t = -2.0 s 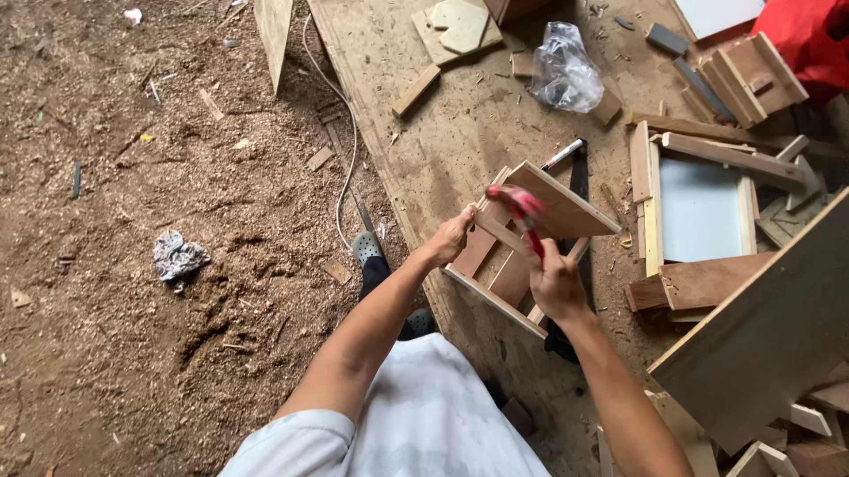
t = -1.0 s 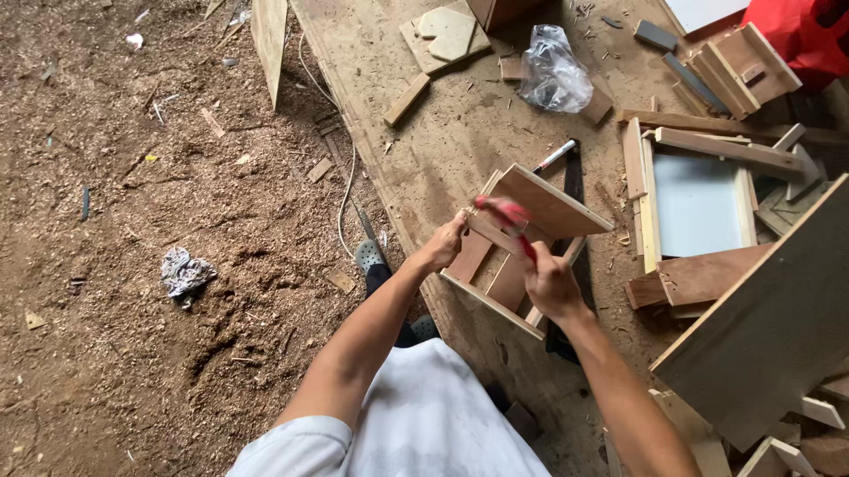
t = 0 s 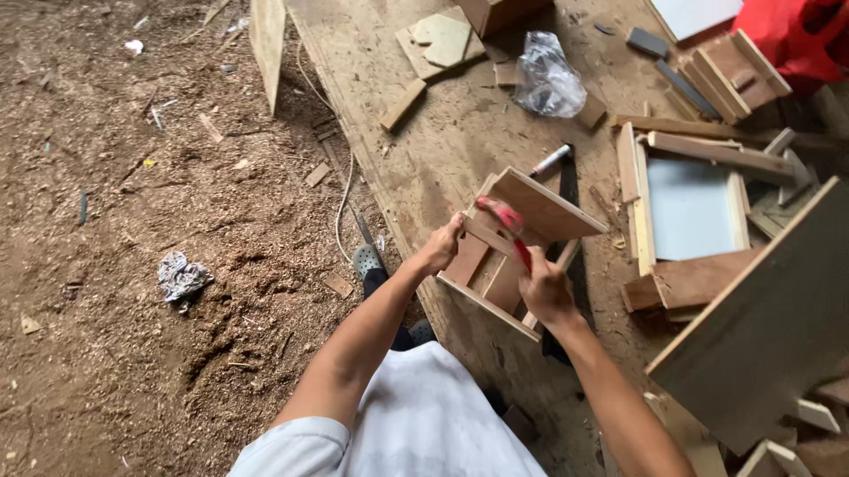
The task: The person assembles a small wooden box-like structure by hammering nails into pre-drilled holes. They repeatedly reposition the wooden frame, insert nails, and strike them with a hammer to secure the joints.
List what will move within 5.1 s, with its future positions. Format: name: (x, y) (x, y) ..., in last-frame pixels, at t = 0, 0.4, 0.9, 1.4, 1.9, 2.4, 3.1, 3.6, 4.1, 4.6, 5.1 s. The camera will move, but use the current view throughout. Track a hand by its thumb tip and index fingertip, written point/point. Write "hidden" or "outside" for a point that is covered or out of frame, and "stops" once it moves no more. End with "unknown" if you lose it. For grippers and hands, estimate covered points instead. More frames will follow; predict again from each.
red claw hammer: (519, 244) (527, 242) (524, 237) (514, 247) (537, 243) (509, 245) (508, 228) (572, 253) (519, 279) (561, 278) (474, 287)
left hand: (458, 217)/(461, 233) (456, 217)/(462, 234) (452, 208)/(456, 242) (457, 210)/(464, 233) (456, 215)/(462, 234) (456, 215)/(463, 228) (455, 214)/(459, 240) (368, 201)/(410, 216) (410, 187)/(407, 160) (422, 210)/(437, 212) (455, 236)/(458, 231)
right hand: (519, 262)/(523, 250) (522, 253)/(525, 259) (523, 256)/(528, 263) (518, 268)/(520, 266) (530, 259)/(529, 263) (512, 259)/(516, 271) (518, 247)/(513, 249) (540, 281)/(550, 277) (507, 319)/(516, 302) (527, 297)/(548, 303) (460, 292)/(466, 288)

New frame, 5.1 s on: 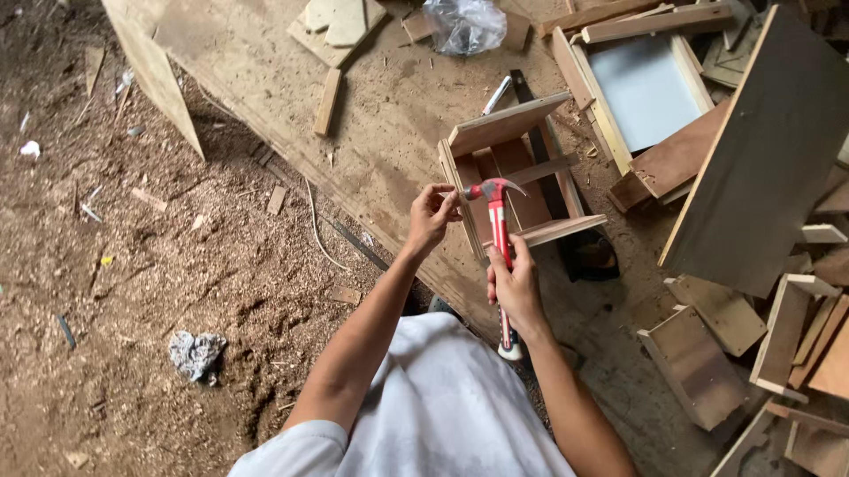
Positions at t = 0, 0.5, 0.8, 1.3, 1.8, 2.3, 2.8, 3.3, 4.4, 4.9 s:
red claw hammer: (500, 236) (485, 229) (489, 224) (481, 227) (500, 227) (504, 232) (499, 248) (473, 237) (486, 234) (479, 231)
left hand: (454, 193)/(454, 187) (443, 180)/(480, 201) (450, 184)/(473, 215) (450, 185)/(472, 218) (449, 186)/(471, 221) (445, 183)/(482, 210) (442, 227)/(447, 183) (440, 241)/(439, 200) (431, 247)/(429, 213) (430, 245)/(430, 213)
right hand: (490, 247)/(492, 240) (477, 241)/(476, 236) (480, 236)/(508, 214) (473, 237)/(489, 210) (487, 235)/(515, 210) (485, 248)/(502, 227) (480, 262)/(483, 259) (463, 253)/(470, 257) stops

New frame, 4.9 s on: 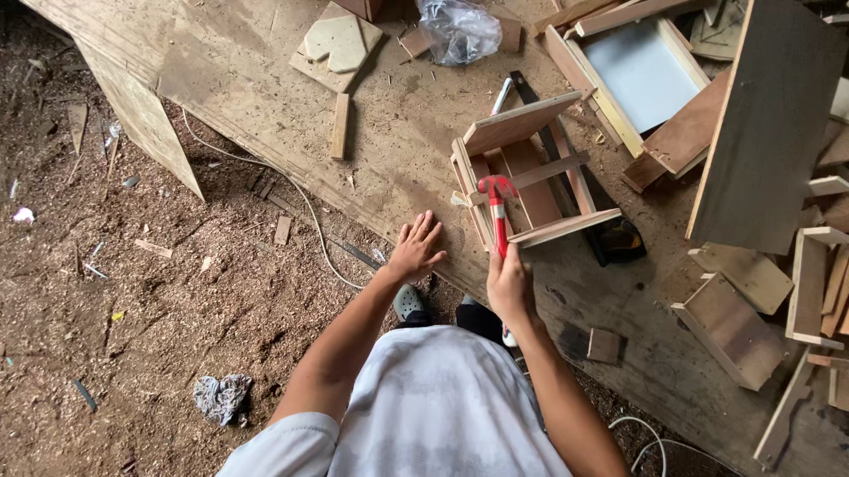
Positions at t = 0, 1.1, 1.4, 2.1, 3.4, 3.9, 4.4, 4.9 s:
red claw hammer: (500, 231) (489, 238) (512, 239) (512, 237) (519, 219) (545, 212) (546, 208) (540, 200)
small wooden box frame with crossbar: (529, 175) (529, 175) (529, 175) (529, 175) (516, 189) (518, 201) stops
left hand: (445, 254)/(439, 222) (444, 251)/(438, 221) (445, 250)/(439, 222) (444, 250)/(439, 222) (458, 192)/(463, 193) (454, 175)/(464, 188) (452, 164)/(462, 192) (453, 162)/(463, 194)
right hand: (493, 250)/(491, 256) (486, 258)/(487, 258) (497, 255)/(493, 260) (496, 260)/(494, 265) (516, 231)/(507, 246) (542, 226)/(529, 222) (546, 222)/(536, 224) (540, 215)/(532, 224)

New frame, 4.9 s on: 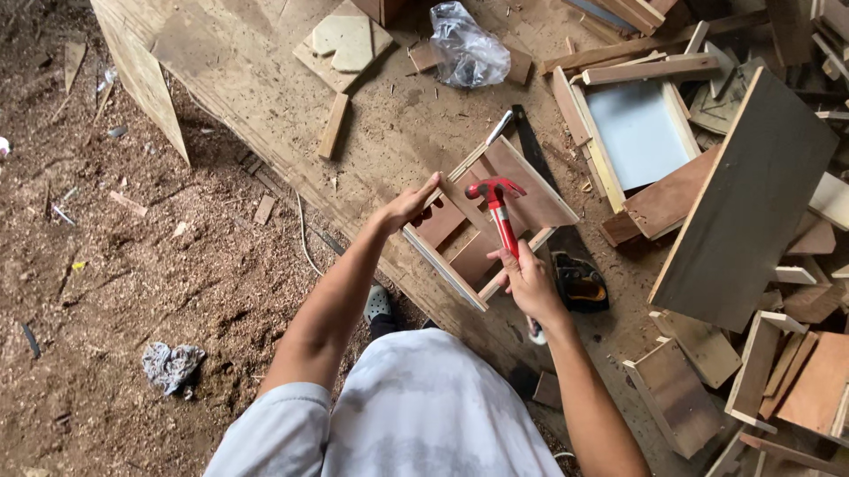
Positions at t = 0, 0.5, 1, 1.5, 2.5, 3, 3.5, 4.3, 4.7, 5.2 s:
red claw hammer: (507, 233) (494, 215) (482, 208) (487, 212) (490, 204) (491, 205) (494, 202) (512, 196) (517, 189) (490, 204)
left hand: (432, 176)/(439, 209) (438, 175)/(422, 207) (439, 173)/(422, 207) (432, 169)/(427, 208) (416, 186)/(433, 170) (424, 194)/(440, 178) (418, 195)/(441, 177) stops
right hand: (503, 249)/(495, 255) (492, 231)/(503, 244) (483, 223)/(488, 234) (484, 225)/(490, 236) (481, 227)/(495, 224) (482, 224)/(496, 221) (490, 219)/(495, 218) (502, 215)/(501, 218) (507, 215)/(500, 221) (488, 215)/(495, 192)

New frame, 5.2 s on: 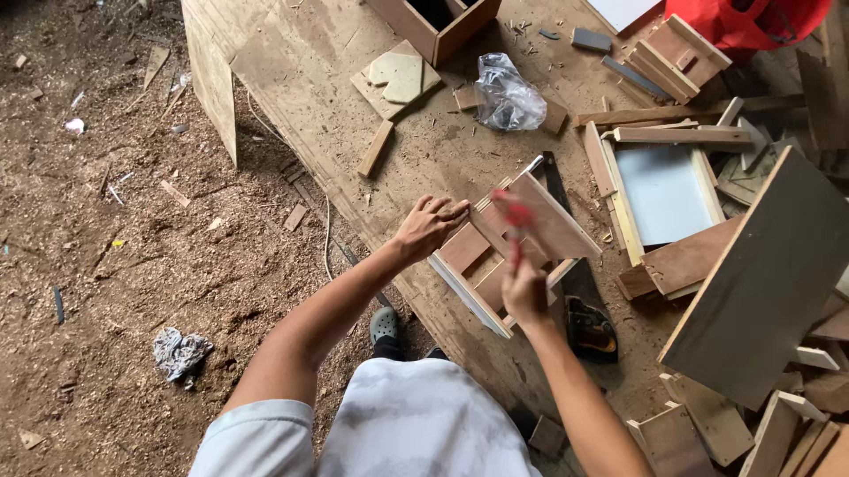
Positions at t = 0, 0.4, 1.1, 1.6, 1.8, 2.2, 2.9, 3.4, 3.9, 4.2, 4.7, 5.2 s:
red claw hammer: (515, 244) (501, 241) (521, 242) (533, 237) (530, 239) (472, 263) (544, 237) (533, 242) (532, 239) (530, 228) (514, 226) (540, 247)
small wooden box frame with crossbar: (508, 253) (508, 252) (507, 250) (508, 245) (506, 250) (466, 249) (440, 231) (432, 225) (435, 228) (433, 224) (432, 232) (433, 233)
left hand: (446, 226)/(468, 213) (445, 225)/(465, 212) (445, 231)/(465, 214) (439, 216)/(446, 206) (441, 249)/(423, 221) (457, 173)/(456, 128) (422, 174)/(434, 146) (467, 228)/(453, 227) (458, 219)/(448, 226) (453, 228)/(452, 217) (452, 228)/(456, 215) (458, 226)/(453, 222)
right hand: (511, 254)/(521, 233) (503, 252)/(503, 268) (522, 252)/(520, 252) (509, 262)/(532, 261) (509, 260)/(529, 259) (449, 285)/(460, 293) (514, 249)/(521, 254) (503, 255)/(510, 259) (533, 254)/(545, 264) (535, 237)/(555, 247) (525, 242)/(538, 247) (537, 259)/(542, 267)

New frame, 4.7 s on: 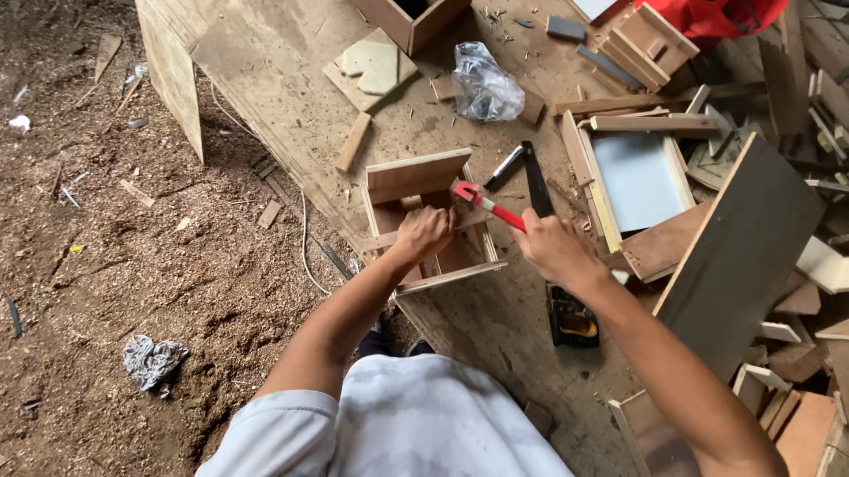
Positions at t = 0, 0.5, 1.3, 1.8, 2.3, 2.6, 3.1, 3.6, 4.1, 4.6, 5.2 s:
red claw hammer: (512, 219) (538, 238) (561, 235) (526, 255) (537, 248) (528, 254) (537, 260) (518, 265) (508, 265) (514, 284) (490, 267)
small wooden box frame with crossbar: (428, 225) (429, 226) (424, 224) (424, 231) (426, 231) (427, 231) (427, 234) (430, 229) (423, 218) (409, 205) (410, 205)
left hand: (449, 221)/(452, 208) (454, 219)/(448, 215) (447, 224)/(444, 213) (444, 230)/(449, 215) (446, 227)/(455, 212) (445, 227)/(450, 216) (456, 224)/(441, 227) (472, 222)/(448, 212) (457, 274)/(437, 265) (433, 265)/(414, 258) (429, 264)/(410, 259)
right hand: (524, 234)/(536, 238) (536, 250)/(539, 258) (560, 247)/(558, 237) (534, 264)/(533, 270) (536, 258)/(539, 267) (526, 262)/(531, 277) (535, 266)/(537, 275) (497, 268)/(505, 281) (495, 264)/(492, 277) (513, 280)/(502, 294) (475, 260)/(478, 279)

